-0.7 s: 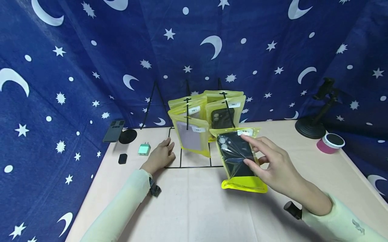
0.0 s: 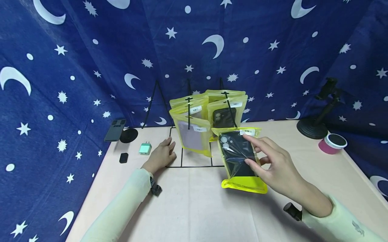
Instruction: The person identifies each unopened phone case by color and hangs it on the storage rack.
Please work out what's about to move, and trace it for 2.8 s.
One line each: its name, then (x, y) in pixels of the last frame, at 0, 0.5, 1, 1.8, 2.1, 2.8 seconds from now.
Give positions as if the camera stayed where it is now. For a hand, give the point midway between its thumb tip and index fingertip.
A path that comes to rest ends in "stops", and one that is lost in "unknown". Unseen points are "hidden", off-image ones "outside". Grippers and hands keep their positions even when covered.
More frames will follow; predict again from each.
black phone case in yellow pouch: (239, 159) (238, 159) (236, 147) (230, 134) (229, 132) (227, 127)
right hand: (250, 150) (248, 149) (247, 138) (242, 129) (242, 130) (254, 136)

